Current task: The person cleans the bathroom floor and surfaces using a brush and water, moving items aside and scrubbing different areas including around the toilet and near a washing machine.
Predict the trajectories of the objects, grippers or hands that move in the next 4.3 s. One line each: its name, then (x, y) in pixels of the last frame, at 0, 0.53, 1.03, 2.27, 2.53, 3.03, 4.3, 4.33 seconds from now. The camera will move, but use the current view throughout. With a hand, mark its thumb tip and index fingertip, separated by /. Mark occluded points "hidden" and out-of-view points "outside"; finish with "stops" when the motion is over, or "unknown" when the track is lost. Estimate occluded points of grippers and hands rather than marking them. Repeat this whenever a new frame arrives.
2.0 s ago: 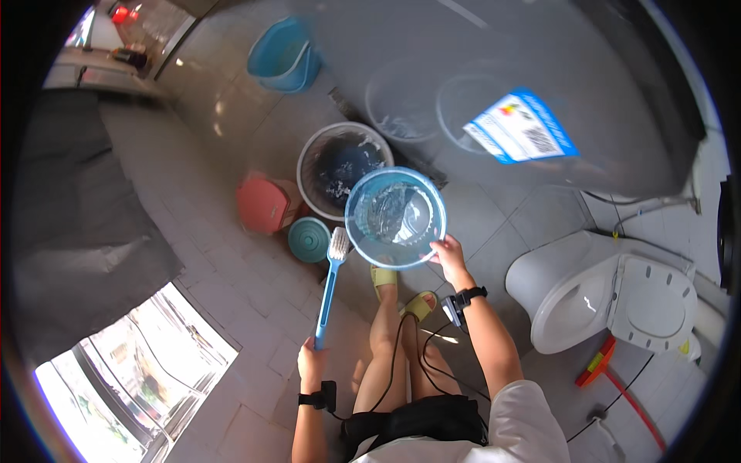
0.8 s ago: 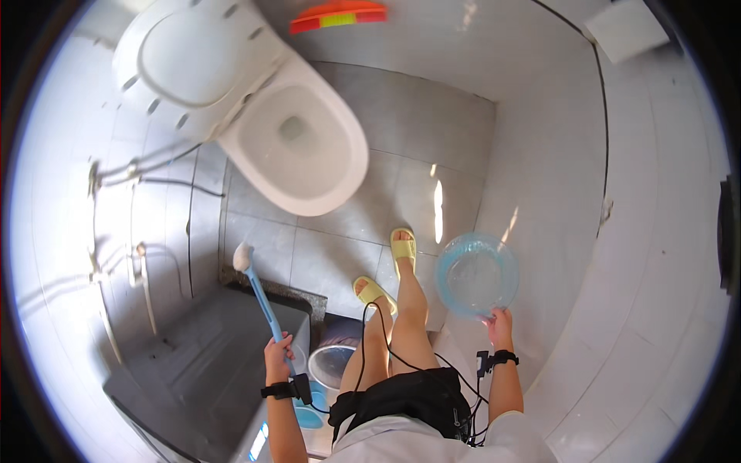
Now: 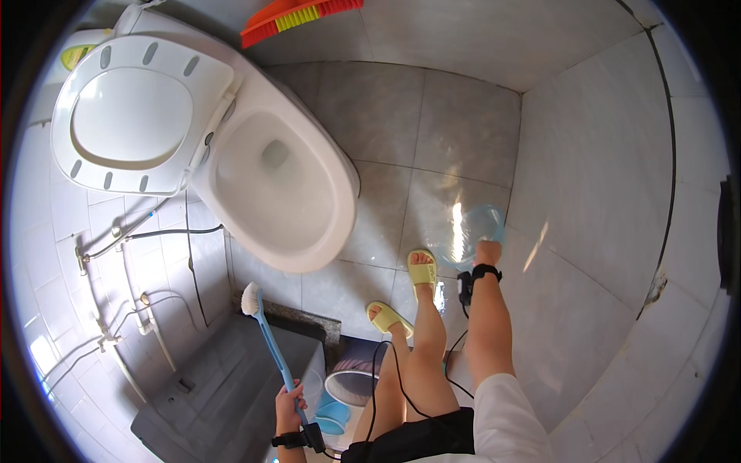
translucent blue basin: (470, 234) (498, 209) (475, 213) (341, 336) (355, 324) (351, 327) (418, 96) (419, 83)
blue long-handled scrub brush: (273, 345) (284, 355) (300, 374) (384, 390) (399, 388) (373, 395) (320, 354) (326, 345)
left hand: (301, 385)/(298, 380) (313, 390)/(310, 385) (331, 401)/(330, 397) (397, 397)/(400, 400) (406, 394)/(407, 398) (390, 402)/(393, 404) (336, 391)/(335, 391) (337, 388)/(337, 388)
right hand: (481, 241)/(482, 245) (501, 219)/(501, 216) (465, 233)/(465, 229) (323, 365)/(321, 365) (340, 352)/(339, 351) (316, 346)/(315, 344) (391, 79)/(403, 75) (389, 73)/(400, 69)

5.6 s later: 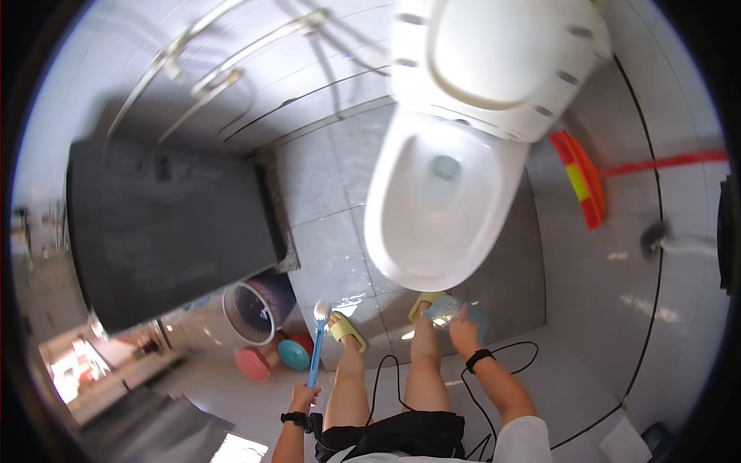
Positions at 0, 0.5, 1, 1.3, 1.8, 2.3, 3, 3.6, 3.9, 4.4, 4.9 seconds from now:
translucent blue basin: (454, 315) (304, 311) (254, 314) stops
blue long-handled scrub brush: (317, 347) (288, 393) (290, 379) (301, 330) (518, 306) (520, 226) (507, 173) (517, 161) (521, 191) (505, 207) (453, 309)
left hand: (322, 386)/(318, 384) (306, 419)/(305, 419) (309, 400)/(310, 400) (317, 352)/(332, 353) (448, 340)/(453, 337) (358, 263)/(365, 263) (353, 273)/(360, 268) (354, 276)/(357, 274) (346, 278)/(349, 275) (343, 278)/(340, 277) (373, 268)/(369, 273)
right hand: (456, 324)/(458, 322) (295, 328)/(296, 323) (295, 345)/(304, 343) (340, 366)/(348, 358) (508, 376)/(510, 369) (519, 248)/(519, 250) (512, 196)/(515, 188) (518, 189)/(522, 180) (523, 216)/(528, 207) (513, 240)/(518, 228) (449, 303)/(457, 303)

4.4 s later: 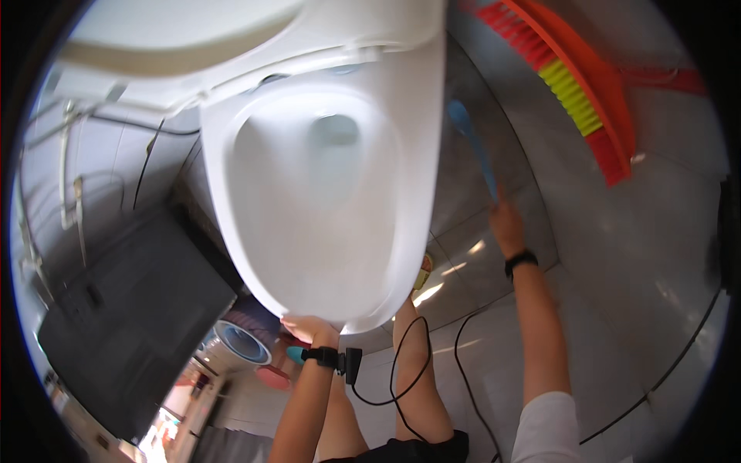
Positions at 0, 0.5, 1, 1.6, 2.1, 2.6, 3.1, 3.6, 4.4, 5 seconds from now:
blue long-handled scrub brush: (480, 154) (440, 303) (302, 282) (259, 234) (252, 187) (259, 195) (253, 163) (274, 160) (267, 200) (266, 194)
left hand: (297, 310)/(300, 302) (315, 301)/(321, 297) (254, 328)/(261, 322) (232, 269)/(236, 263) (224, 230)/(227, 224) (227, 227)/(231, 223) (224, 230)/(226, 226) (221, 230)/(224, 225) (226, 227)/(229, 222) (217, 232)/(220, 228)
right hand: (503, 201)/(507, 181) (432, 298)/(445, 292) (322, 299)/(331, 295) (277, 240)/(277, 231) (272, 190)/(269, 178) (279, 191)/(275, 178) (273, 174)/(274, 162) (294, 190)/(298, 178) (292, 210)/(293, 198) (287, 198)/(290, 187)

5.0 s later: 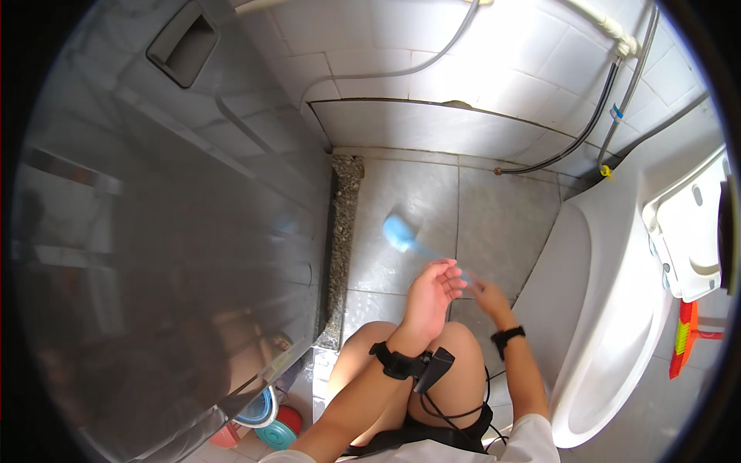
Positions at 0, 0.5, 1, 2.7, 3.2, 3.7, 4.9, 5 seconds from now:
blue long-handled scrub brush: (432, 255) (441, 202) (442, 193) (517, 204) (496, 203) (470, 200) (436, 198) (442, 199)
left hand: (444, 265)/(450, 262) (456, 274)/(462, 273) (458, 277)/(465, 274) (444, 286)/(450, 285) unknown
right hand: (466, 284)/(468, 274) (459, 238)/(460, 226) (457, 225)/(461, 215) (518, 228)/(516, 229) (515, 226)/(514, 227) (484, 232)/(481, 241) (434, 228)/(438, 250) (440, 229)/(443, 250)

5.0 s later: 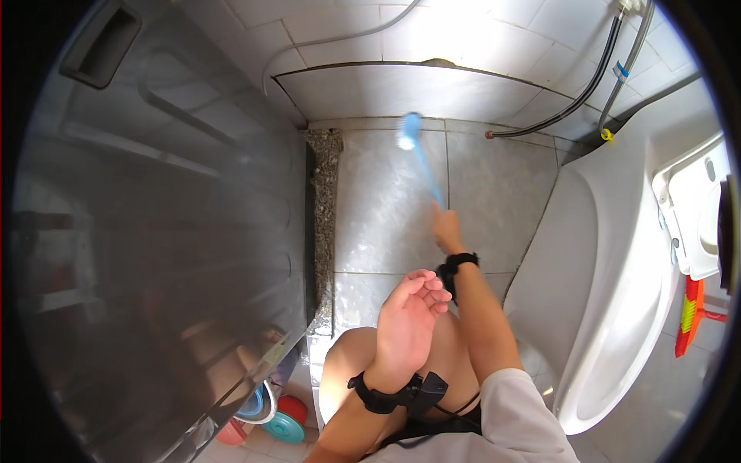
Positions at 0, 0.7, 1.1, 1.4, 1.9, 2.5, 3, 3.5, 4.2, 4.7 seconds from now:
blue long-handled scrub brush: (427, 169) (431, 177) (524, 194) (530, 187) (523, 180) (472, 176) (493, 180) (501, 180) (508, 184) (459, 175)
left hand: (417, 279)/(427, 276) (404, 287)/(413, 282) (418, 284)/(426, 283) (436, 284)/(441, 282) (436, 298)/(443, 296) (439, 293)/(445, 292) (443, 277)/(449, 276) (431, 281)/(437, 280) (445, 277)/(452, 277) (448, 265)/(453, 263)
right hand: (426, 202)/(432, 224) (427, 196)/(421, 220) (514, 202)/(502, 221) (521, 195)/(516, 215) (519, 193)/(511, 210) (459, 193)/(450, 212) (485, 203)/(477, 222) (516, 197)/(507, 217) (517, 206)/(514, 225) (469, 207)/(474, 225)

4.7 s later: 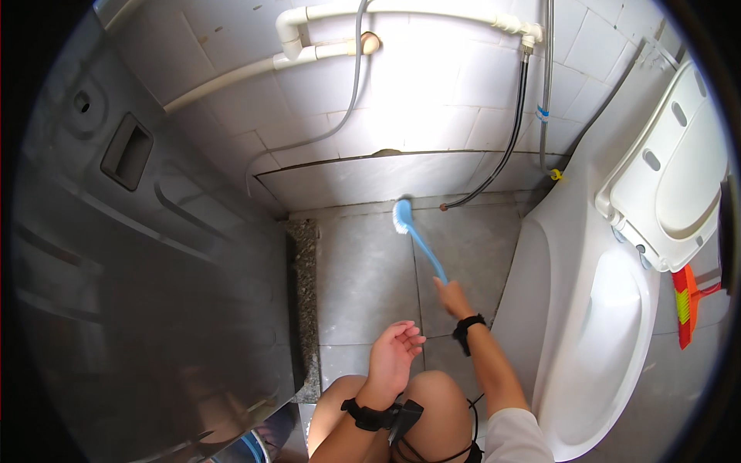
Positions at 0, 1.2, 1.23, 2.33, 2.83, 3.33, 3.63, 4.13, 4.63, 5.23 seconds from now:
blue long-handled scrub brush: (425, 248) (368, 252) (358, 249) (415, 260) (407, 319) (445, 345) (395, 365) (401, 356) (403, 307) (377, 305)
left hand: (402, 326)/(408, 323) (403, 344)/(412, 342) (409, 345)/(418, 342) unknown
right hand: (437, 275)/(446, 290) (391, 274)/(407, 282) (387, 270)/(402, 279) (430, 304)/(444, 311) (447, 359)/(455, 360) (471, 404)/(477, 411) (440, 385)/(448, 394) (432, 386)/(443, 392) (441, 314)/(456, 312) (414, 312)/(431, 311)

